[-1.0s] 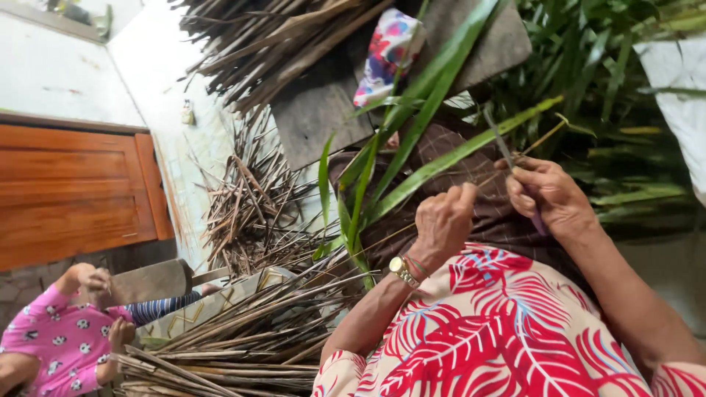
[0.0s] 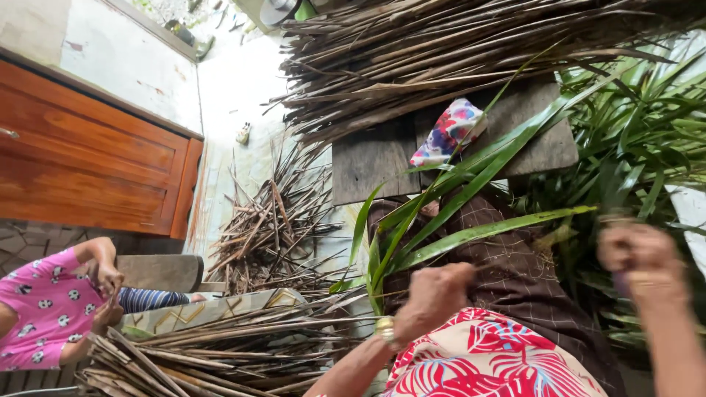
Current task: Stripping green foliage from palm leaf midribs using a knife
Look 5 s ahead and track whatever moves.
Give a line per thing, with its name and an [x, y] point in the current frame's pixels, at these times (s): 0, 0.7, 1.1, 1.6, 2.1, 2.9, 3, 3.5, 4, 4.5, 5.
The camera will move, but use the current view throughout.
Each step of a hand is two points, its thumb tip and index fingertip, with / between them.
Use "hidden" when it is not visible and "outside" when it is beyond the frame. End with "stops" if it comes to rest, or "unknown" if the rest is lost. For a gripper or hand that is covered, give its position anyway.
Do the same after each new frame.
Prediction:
knife with purple handle: [616, 251] [519, 243] [547, 238] [524, 247] [568, 228] [512, 237] [511, 238] [516, 237] [537, 222] [531, 225] [578, 195]
thin yellow-green palm midrib: [546, 245] [512, 243] [525, 243] [514, 243] [521, 242] [514, 223] [516, 224] [513, 229] [518, 229] [516, 233] [526, 230]
left hand: [458, 275]/[464, 282] [488, 265]/[494, 270] [482, 278]/[486, 283] [477, 264]/[478, 265] [463, 275]/[466, 272] [485, 248]/[491, 236] [488, 249]/[492, 245] [489, 254]/[491, 255] [485, 261]/[490, 263] [488, 262]/[492, 266] [483, 271]/[489, 275]
right hand: [614, 234]/[622, 236] [525, 246]/[507, 239] [551, 233]/[533, 228] [524, 244]/[511, 240] [570, 223]/[555, 221] [515, 236]/[500, 226] [515, 239]/[500, 228] [521, 236]/[504, 230] [537, 220]/[521, 215] [536, 228]/[517, 222] [580, 191]/[562, 182]

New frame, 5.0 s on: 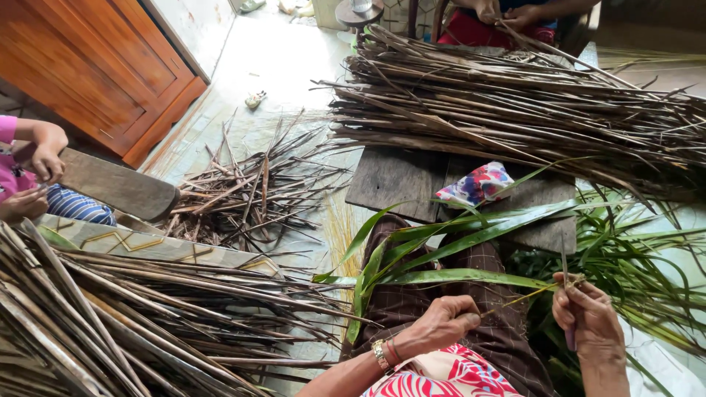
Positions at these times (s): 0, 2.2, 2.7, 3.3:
knife with purple handle: [567, 289] [496, 257] [595, 290] [501, 281]
thin yellow-green palm midrib: [518, 300] [480, 259] [444, 245] [422, 204]
left hand: [474, 320]/[476, 326] [458, 279]/[465, 277] [414, 255]/[418, 258] [407, 226]/[412, 230]
right hand: [571, 287]/[557, 273] [501, 261]/[486, 254] [617, 256]/[610, 251] [501, 283]/[495, 270]

